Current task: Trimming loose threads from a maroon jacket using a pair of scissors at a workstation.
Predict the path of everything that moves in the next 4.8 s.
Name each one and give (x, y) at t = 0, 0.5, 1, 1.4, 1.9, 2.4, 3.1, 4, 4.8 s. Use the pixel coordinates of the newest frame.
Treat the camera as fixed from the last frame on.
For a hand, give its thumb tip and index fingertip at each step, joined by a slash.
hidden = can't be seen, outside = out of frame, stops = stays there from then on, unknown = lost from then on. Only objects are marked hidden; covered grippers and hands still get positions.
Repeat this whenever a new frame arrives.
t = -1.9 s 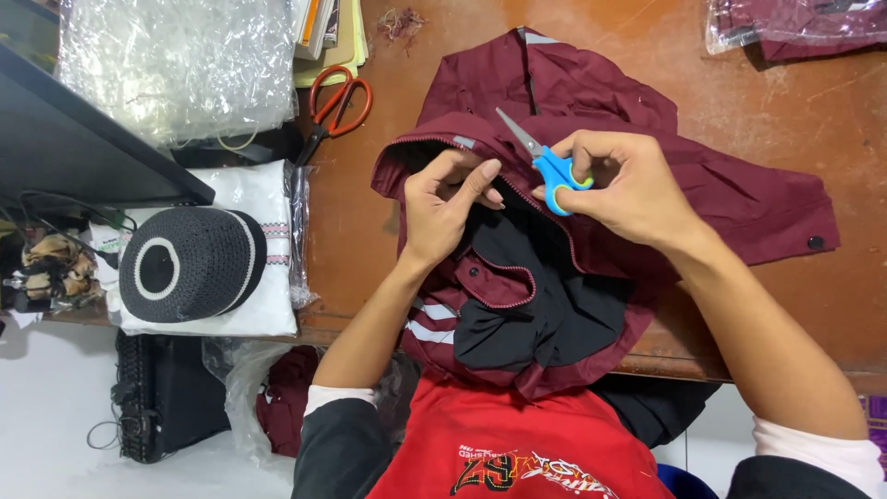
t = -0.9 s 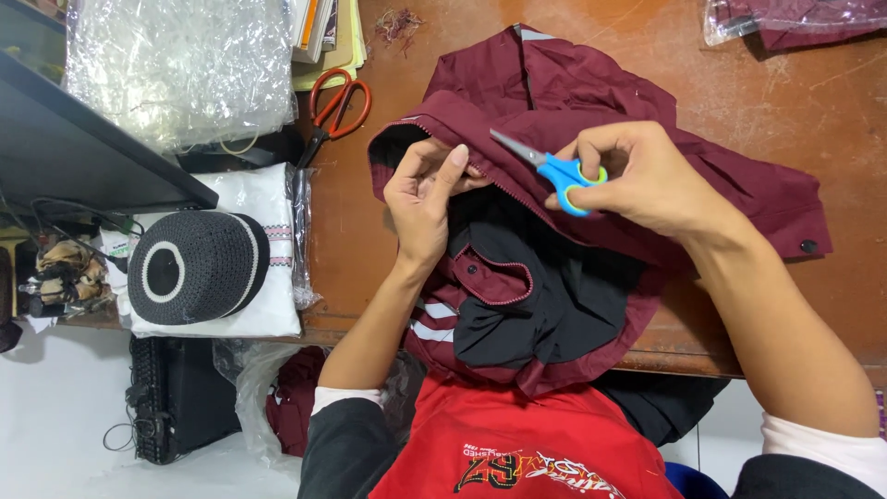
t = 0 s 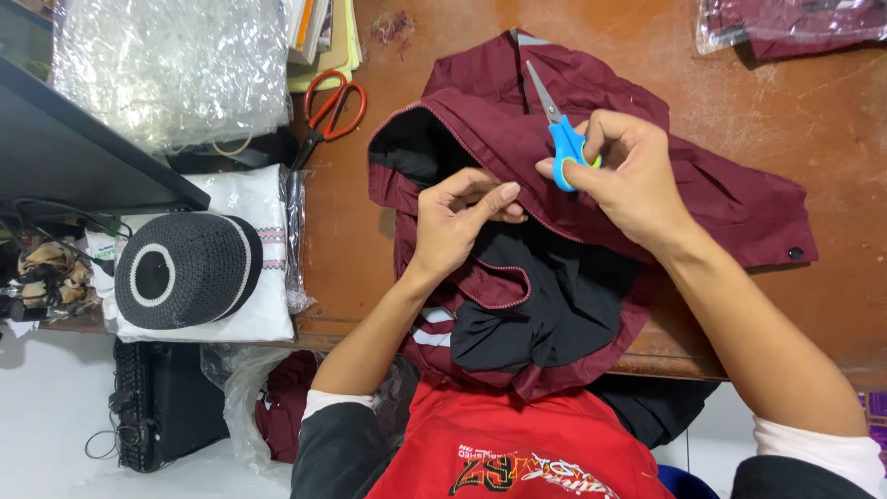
blue-handled scissors: (560, 129) (554, 133) (552, 132) (548, 136) (534, 153) (540, 148) (558, 126) (548, 137) (551, 133)
left hand: (513, 187)/(512, 182) (519, 191)/(499, 179) (517, 187)/(508, 173) (491, 170)/(497, 169) (396, 6)/(405, 16) (412, 32)/outside (509, 181)/(512, 183) (507, 179)/(505, 165) (517, 195)/(509, 189)
right hand: (555, 172)/(583, 169) (545, 177)/(575, 175) (532, 171)/(572, 174) (527, 173)/(569, 174) (537, 182)/(573, 184) (540, 179)/(579, 182) (541, 165)/(573, 167) (529, 176)/(570, 175) (541, 167)/(582, 172)

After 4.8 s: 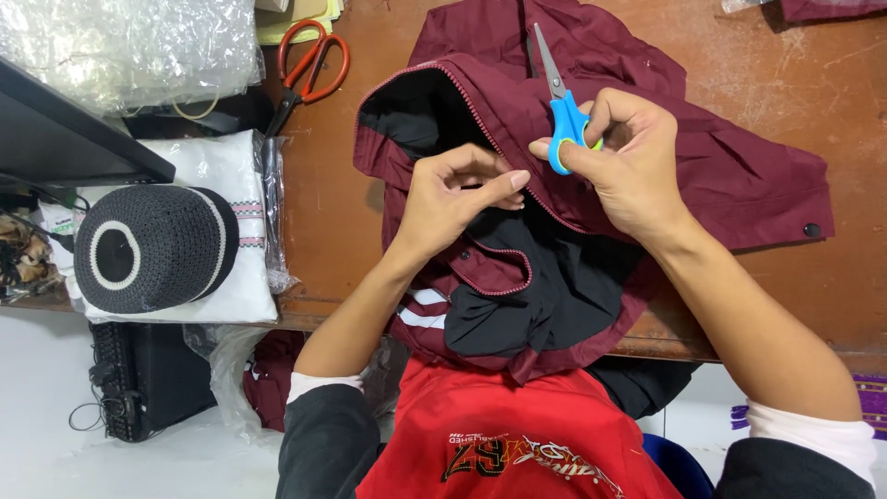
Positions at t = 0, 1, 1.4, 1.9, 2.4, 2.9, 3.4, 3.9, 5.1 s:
blue-handled scissors: (563, 107) (572, 102) (558, 139) (574, 107) (565, 107) (560, 112) (554, 117) (569, 105) (564, 107)
left hand: (522, 178)/(512, 170) (506, 158)/(504, 161) (488, 144)/(489, 141) (516, 168)/(508, 157) (514, 165)/(506, 154) (513, 168)/(508, 148) (509, 160)/(508, 152) (500, 156)/(507, 151) outside
right hand: (549, 146)/(595, 153) (554, 148)/(592, 150) (560, 180)/(588, 173) (562, 148)/(598, 152) (545, 150)/(588, 153) (547, 157)/(582, 157) (549, 164)/(579, 163) (546, 145)/(588, 152) (561, 146)/(603, 154)

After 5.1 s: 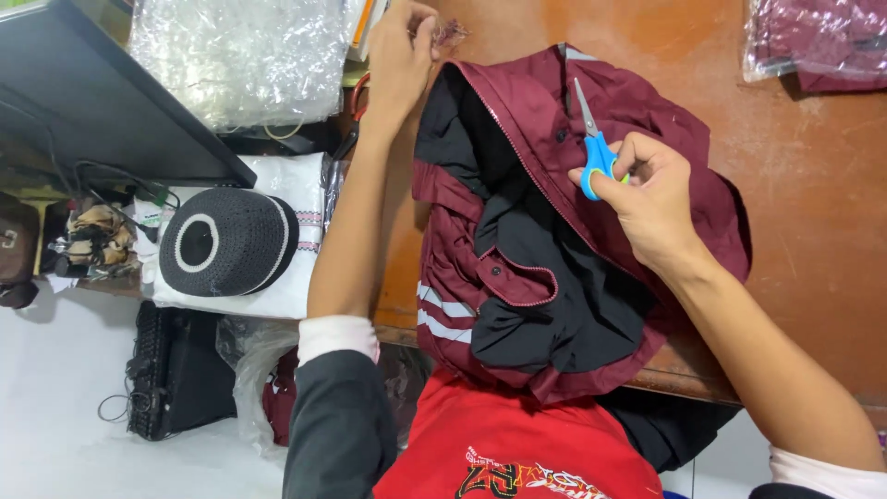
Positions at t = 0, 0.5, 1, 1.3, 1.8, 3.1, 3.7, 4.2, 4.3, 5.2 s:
left hand: (426, 20)/(433, 17) (524, 142)/(510, 120) (541, 180)/(544, 166) (537, 179)/(544, 170) (545, 193)/(558, 181) (553, 198)/(558, 184) (550, 196)/(556, 197) (549, 204)/(547, 188) (548, 203)/(549, 186) (553, 204)/(551, 196)
right hand: (590, 177)/(627, 185) (587, 178)/(619, 185) (579, 183)/(608, 187) (577, 183)/(610, 187) (582, 187)/(606, 185) (584, 188)/(606, 187) (580, 189)/(601, 189) (584, 186)/(607, 187) stops

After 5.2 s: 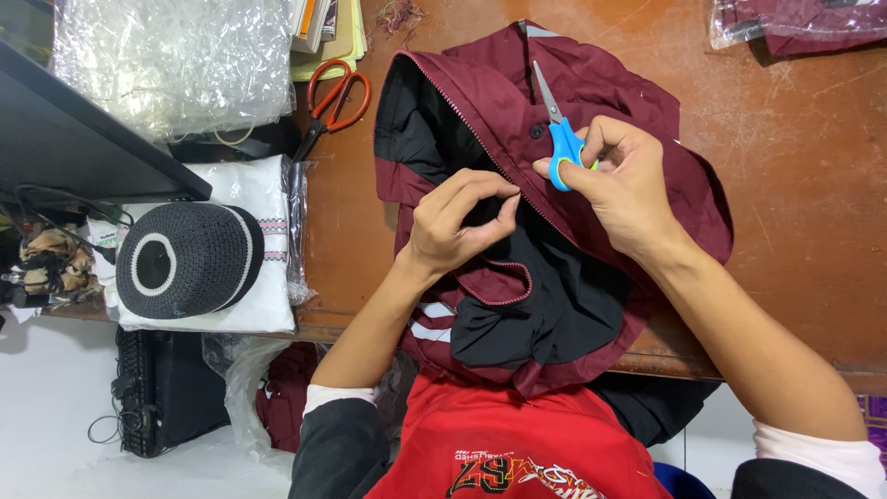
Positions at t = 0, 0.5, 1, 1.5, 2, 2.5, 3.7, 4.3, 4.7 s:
blue-handled scissors: (560, 130) (565, 129) (560, 134) (595, 210) (576, 230) (578, 236) (577, 238) (573, 227) (563, 229)
right hand: (553, 169)/(580, 171) (556, 166)/(581, 170) (553, 174)/(577, 174) (597, 262)/(639, 251) (575, 273)/(638, 270) (579, 279)/(608, 284) (580, 278)/(604, 287) (569, 265)/(594, 273) (562, 270)/(586, 279)

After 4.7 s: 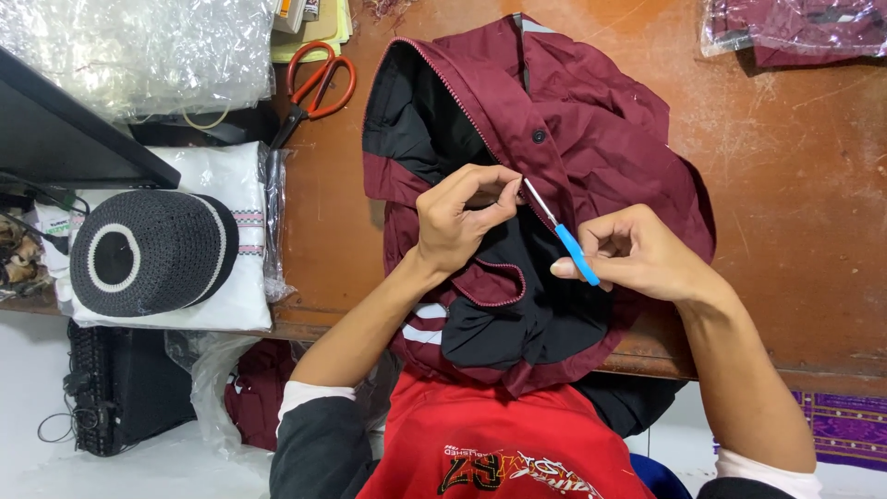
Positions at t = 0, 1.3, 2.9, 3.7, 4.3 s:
blue-handled scissors: (561, 231) (595, 199) (586, 167) (577, 168) (578, 164)
maroon jacket with black lining: (539, 209) (539, 212) (550, 216) (558, 211) (557, 211)
right hand: (560, 273)/(583, 282) (574, 245)/(613, 248) (575, 205)/(605, 204) (566, 204)/(597, 205) (566, 199)/(599, 203)

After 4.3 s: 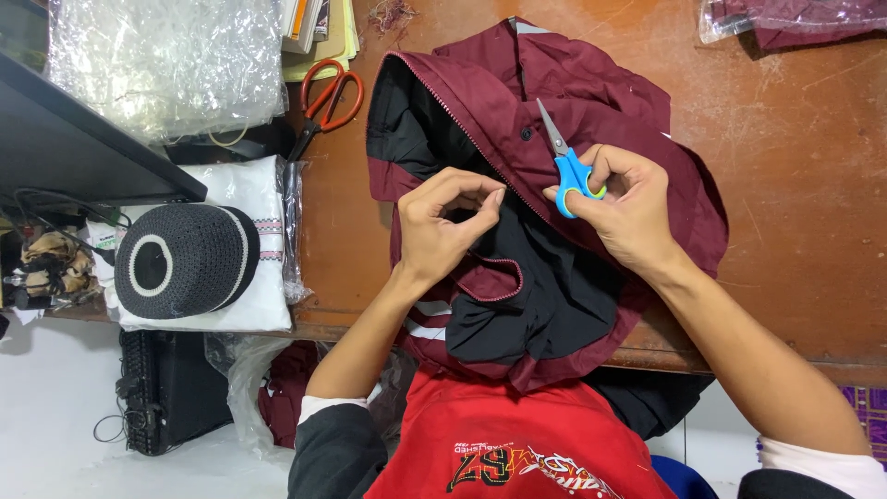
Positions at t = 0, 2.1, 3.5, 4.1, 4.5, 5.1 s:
blue-handled scissors: (567, 161) (573, 160) (575, 158) (578, 156) (576, 156) (593, 255)
right hand: (557, 196)/(589, 199) (557, 197)/(596, 199) (562, 193)/(597, 199) (559, 189)/(599, 196) (555, 191)/(596, 198) (595, 292)/(631, 302)

